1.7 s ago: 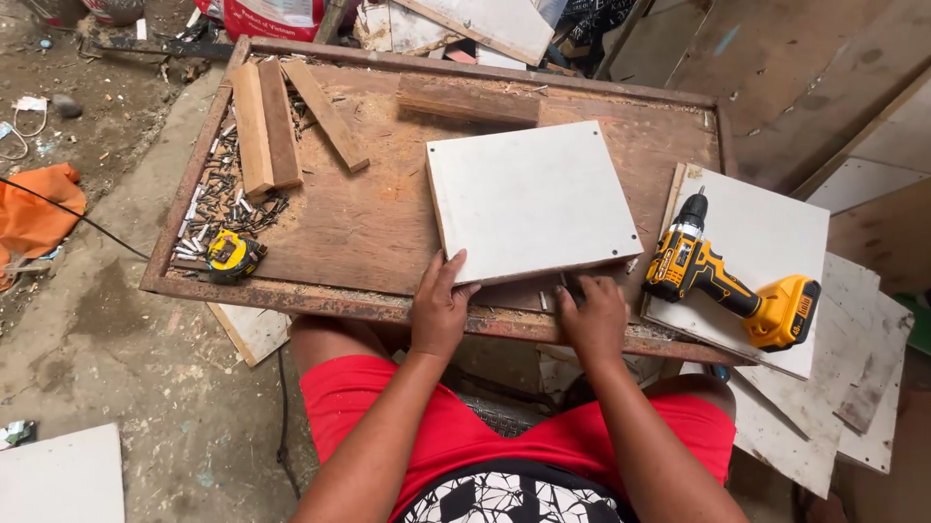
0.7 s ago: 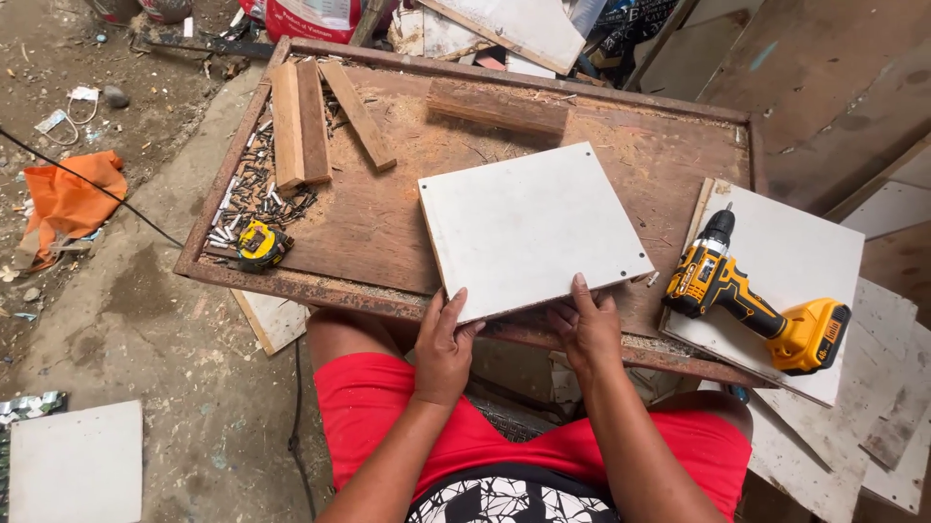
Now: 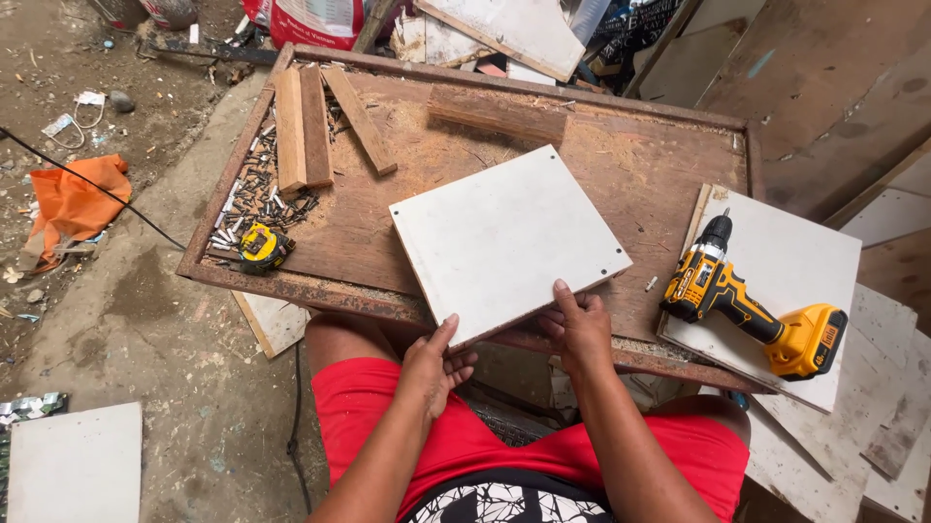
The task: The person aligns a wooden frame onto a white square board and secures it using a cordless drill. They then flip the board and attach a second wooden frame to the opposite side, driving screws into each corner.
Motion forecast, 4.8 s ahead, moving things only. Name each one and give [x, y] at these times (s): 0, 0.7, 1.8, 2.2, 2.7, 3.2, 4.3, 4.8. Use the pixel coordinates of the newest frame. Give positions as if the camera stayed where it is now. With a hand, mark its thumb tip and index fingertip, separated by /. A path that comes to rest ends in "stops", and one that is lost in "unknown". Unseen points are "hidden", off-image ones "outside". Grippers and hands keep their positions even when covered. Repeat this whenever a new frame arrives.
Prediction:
white board with wooden frame and corner screws: [509, 243] [515, 219] [472, 240] [469, 239] [466, 238] [465, 238] [451, 251] [430, 262]
left hand: [456, 317]/[448, 333] [441, 263]/[457, 292] [469, 333]/[458, 338] [472, 333]/[460, 338] [478, 333]/[463, 336] [479, 332]/[457, 335] [489, 355]/[490, 364] [483, 354]/[485, 351]
right hand: [556, 278]/[565, 294] [595, 236]/[583, 239] [538, 263]/[551, 255] [529, 260]/[553, 254] [530, 254]/[546, 245] [534, 256]/[551, 245] [529, 262]/[540, 237] [504, 258]/[516, 227]

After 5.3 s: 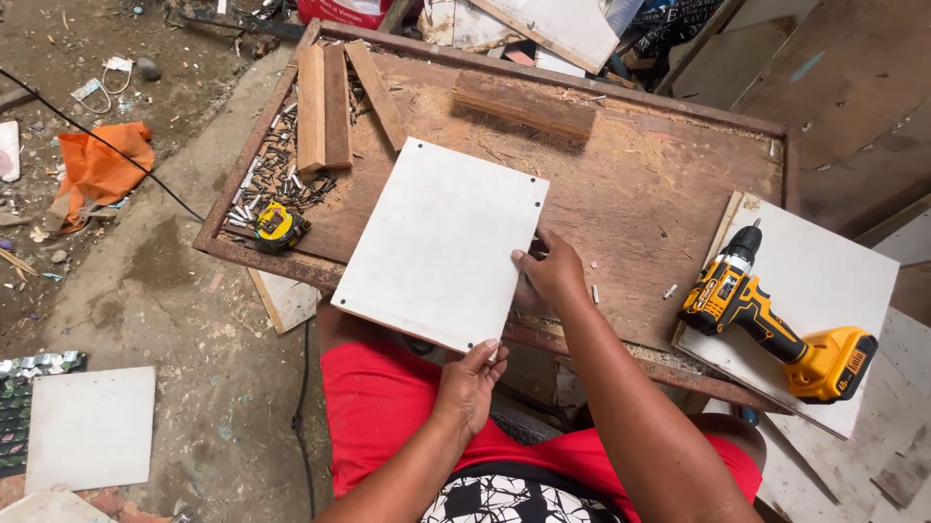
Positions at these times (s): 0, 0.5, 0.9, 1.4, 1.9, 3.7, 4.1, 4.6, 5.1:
yellow and black cordless drill: [758, 317] [758, 317] [758, 317] [758, 317] [758, 317] hidden [643, 471] [684, 348] [604, 310]
small dark screw: hidden hidden hidden hidden hidden [527, 355] [530, 363] [513, 283] [493, 312]
left hand: [493, 345]/[495, 341] [488, 339]/[488, 328] [487, 339]/[486, 325] [505, 401]/[498, 412] [315, 204]/[321, 194] [518, 336]/[528, 349] [528, 345]/[530, 356] [504, 281]/[517, 280] [492, 314]/[499, 314]
right hand: [515, 254]/[534, 230] [501, 349]/[508, 315] [490, 359]/[501, 319] [517, 348]/[519, 321] [623, 381]/[624, 357] unknown

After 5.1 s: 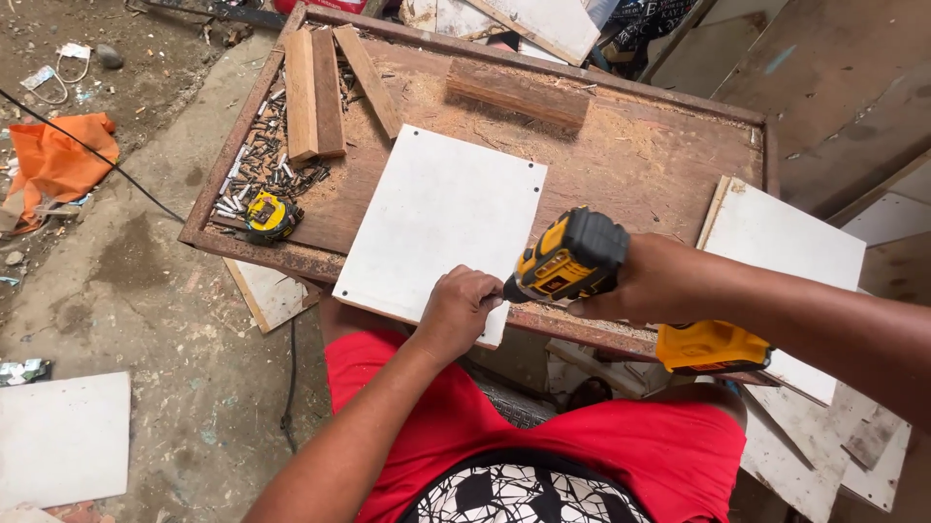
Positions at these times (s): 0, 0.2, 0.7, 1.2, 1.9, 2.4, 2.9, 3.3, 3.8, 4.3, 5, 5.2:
yellow and black cordless drill: [618, 286] [607, 279] [594, 272] [586, 265] [583, 263] [585, 264] [581, 262] stops
left hand: [497, 298]/[504, 298] [495, 299]/[501, 300] [496, 299]/[500, 300] [497, 300]/[501, 302] [499, 310]/[496, 297] [498, 346]/[502, 320] stops
right hand: [572, 311]/[575, 282] [555, 308]/[566, 289] [541, 301]/[562, 285] [539, 296]/[562, 283] [547, 297]/[563, 283] [577, 294]/[575, 284] stops

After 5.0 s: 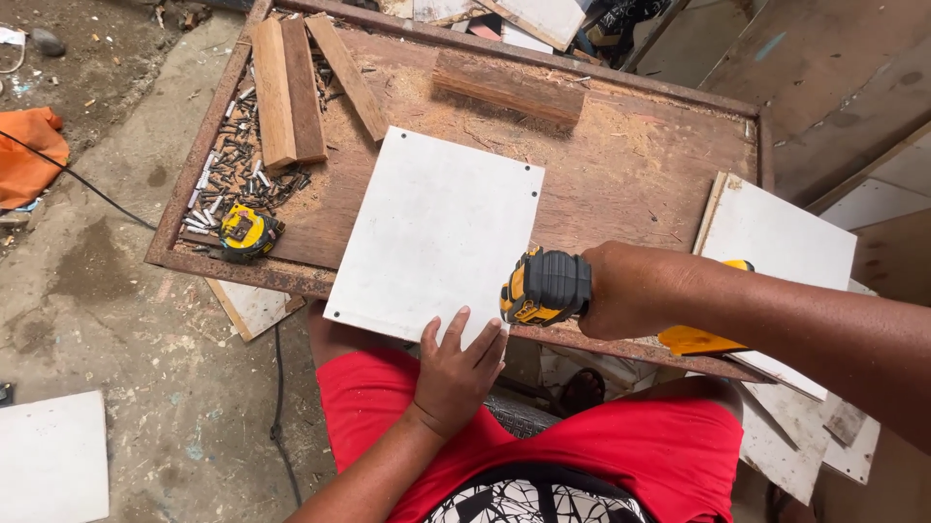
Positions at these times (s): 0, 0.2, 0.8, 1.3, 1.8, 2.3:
yellow and black cordless drill: [594, 295] [590, 297] [589, 293] [593, 271] [741, 269] [736, 293]
left hand: [502, 361]/[505, 336] [502, 361]/[505, 336] [500, 360]/[504, 336] [498, 364]/[503, 336] [506, 364]/[511, 322] [447, 350]/[453, 354]
right hand: [594, 322]/[584, 319] [593, 321]/[582, 315] [597, 320]/[581, 314] [590, 309]/[583, 287] [719, 280]/[729, 234] [665, 272]/[679, 244]

